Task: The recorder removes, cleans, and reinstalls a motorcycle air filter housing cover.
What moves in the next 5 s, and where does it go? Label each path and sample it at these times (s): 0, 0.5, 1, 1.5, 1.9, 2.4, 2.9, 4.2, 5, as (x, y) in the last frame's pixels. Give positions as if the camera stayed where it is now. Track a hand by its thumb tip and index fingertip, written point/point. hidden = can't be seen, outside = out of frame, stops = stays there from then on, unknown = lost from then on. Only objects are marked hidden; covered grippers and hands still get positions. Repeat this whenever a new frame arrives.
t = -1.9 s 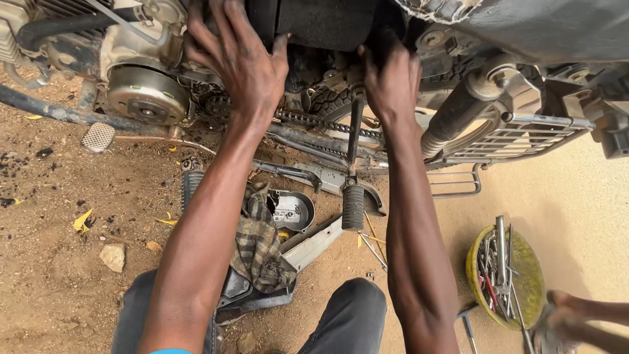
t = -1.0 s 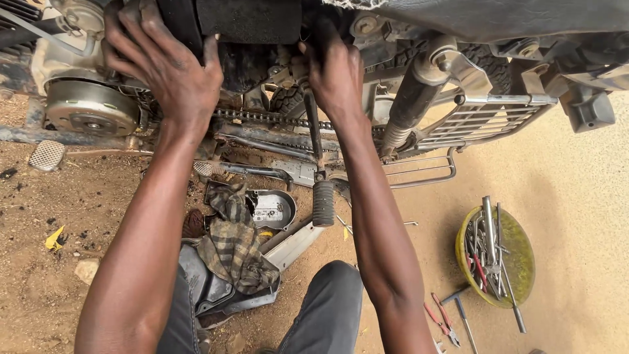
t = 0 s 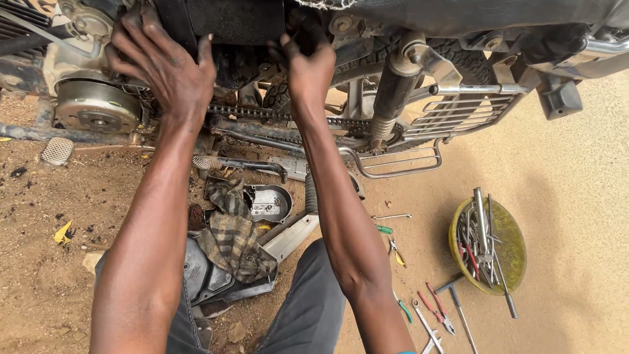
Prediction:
left hand: (202, 48)/(148, 14) (201, 39)/(137, 9) (217, 54)/(150, 14) (215, 54)/(153, 13) (215, 50)/(149, 11) (211, 46)/(145, 14) (212, 46)/(150, 15) (218, 52)/(158, 15) (214, 48)/(151, 12)
right hand: (286, 38)/(295, 14) (292, 48)/(298, 17) (300, 46)/(310, 22) (300, 43)/(307, 24) (300, 40)/(303, 23) (300, 42)/(307, 31) (301, 51)/(304, 17) (299, 44)/(297, 19) (302, 47)/(309, 25)

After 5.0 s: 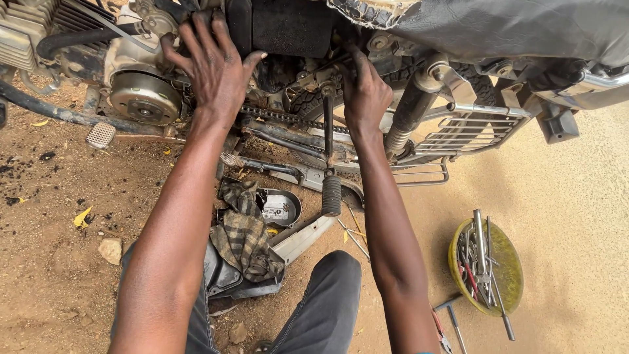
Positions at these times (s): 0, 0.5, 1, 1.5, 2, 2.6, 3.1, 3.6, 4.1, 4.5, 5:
checkered olive rag: (246, 238) (246, 238) (246, 238) (256, 234) (327, 212) (298, 185) (262, 245) (265, 248) (258, 253) (304, 264) (296, 195)
black plastic air filter cover: (219, 268) (219, 268) (219, 268) (219, 268) (219, 268) (219, 268) (219, 268) (205, 256) (119, 245) (144, 183) (244, 162)
right hand: (343, 65)/(352, 47) (346, 109)/(352, 94) (314, 193)/(314, 187) (276, 244)/(277, 240) (364, 183)/(343, 185) (283, 200)/(301, 178) (300, 240)/(290, 222) (258, 252)/(250, 244) (262, 246)/(263, 236) (315, 246)/(313, 246) (304, 155)/(318, 141)

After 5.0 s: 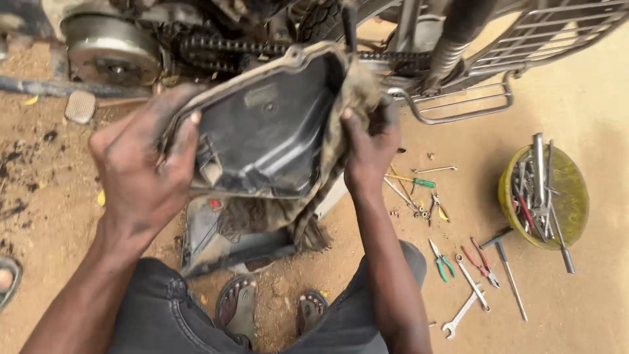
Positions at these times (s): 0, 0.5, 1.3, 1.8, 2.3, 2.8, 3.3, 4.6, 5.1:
checkered olive rag: (334, 162) (351, 156) (336, 135) (277, 188) (275, 159) (242, 181) (252, 198) (273, 206) (282, 197)
black plastic air filter cover: (265, 128) (285, 98) (296, 95) (286, 64) (258, 41) (252, 80) (260, 57) (268, 62) (276, 59)
left hand: (189, 113)/(190, 87) (202, 80)/(205, 67) (248, 111)/(246, 86) (231, 111)/(219, 100) (181, 96)/(166, 76) (218, 98)/(177, 53) (225, 104)/(205, 73) (243, 116)/(217, 84) (246, 118)/(226, 89)
right hand: (344, 110)/(362, 88) (374, 141)/(380, 138) (304, 142)/(304, 122) (312, 172)/(310, 165) (278, 159)/(279, 134) (256, 195)/(245, 180) (278, 159)/(278, 143) (284, 190)/(273, 166) (306, 170)/(290, 148)

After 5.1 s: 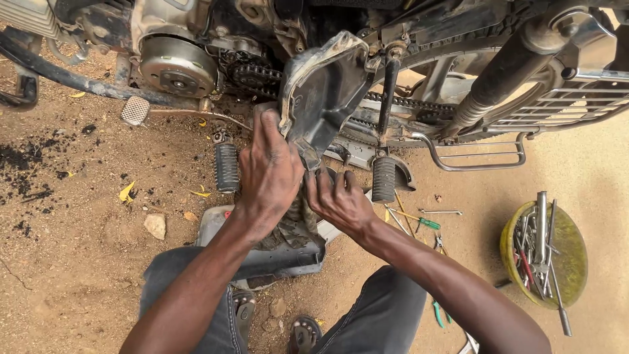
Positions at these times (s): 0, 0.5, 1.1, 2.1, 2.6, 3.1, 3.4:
checkered olive rag: (303, 214) (321, 192) (307, 189) (299, 207) (314, 199) (321, 198) (330, 183)
black plastic air filter cover: (322, 96) (306, 93) (311, 98) (310, 98) (336, 108) (317, 102) (324, 112)
left hand: (285, 141)/(274, 115) (270, 136)/(256, 120) (273, 131)/(259, 114) (272, 142)/(256, 114) (290, 144)/(278, 129) (268, 132)/(256, 114) (279, 135)/(269, 119)
right hand: (325, 193)/(313, 171) (350, 190)/(350, 186) (314, 184)/(313, 159) (327, 195)/(321, 183) (323, 193)/(329, 185) (337, 186)/(343, 177) (355, 138)/(368, 127)

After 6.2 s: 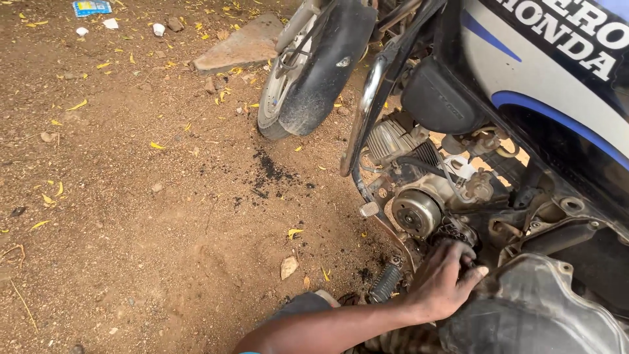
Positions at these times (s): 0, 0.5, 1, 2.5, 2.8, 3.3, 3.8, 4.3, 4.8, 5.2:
checkered olive rag: hidden hidden (485, 326) (380, 334) (410, 335) (390, 338) (391, 333) (402, 339) (380, 327) (404, 346)
black plastic air filter cover: (531, 315) (510, 318) (511, 313) (483, 282) (484, 288) (494, 287) (487, 289) (485, 288) (463, 288) (444, 303)
left hand: (482, 273)/(466, 272) (469, 305)/(470, 278) (485, 292)/(488, 268) (462, 279)/(467, 255) (457, 271)/(463, 248) (461, 269)/(468, 249) (456, 269)/(463, 251) (457, 271)/(469, 247) (455, 279)/(473, 259) (435, 280)/(455, 267)

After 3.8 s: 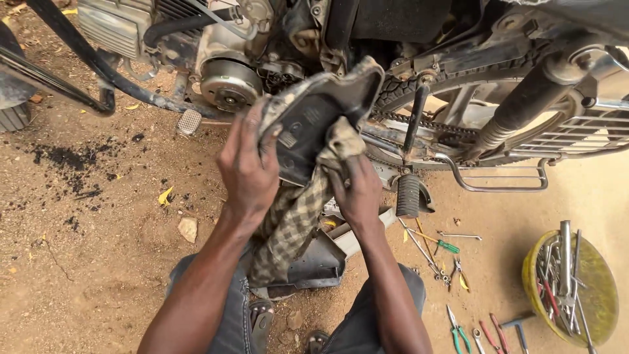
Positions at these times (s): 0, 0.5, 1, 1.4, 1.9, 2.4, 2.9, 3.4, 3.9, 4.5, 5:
checkered olive rag: (300, 206) (314, 201) (291, 209) (305, 215) (312, 228) (307, 237) stops
black plastic air filter cover: (314, 116) (313, 117) (297, 134) (302, 157) (295, 140) (307, 125) (402, 166) (370, 146) (396, 119) (402, 110) (335, 132)
left hand: (275, 122)/(264, 98) (284, 120)/(267, 88) (289, 129)/(280, 97) (281, 143)/(285, 115) (252, 125)/(244, 102) (262, 126)/(251, 98) (298, 145)/(267, 92) (309, 148)/(304, 117) (336, 105)/(332, 70) (361, 154)/(349, 89) (303, 149)/(311, 100)
right hand: (332, 171)/(344, 159) (353, 162)/(361, 150) (327, 152)/(336, 146) (318, 142)/(315, 113) (325, 246)/(322, 230) (285, 215)/(306, 177) (431, 215)/(430, 193) (412, 168)/(415, 145) (382, 161)/(427, 136) (385, 163)/(424, 146) (356, 175)/(365, 154)

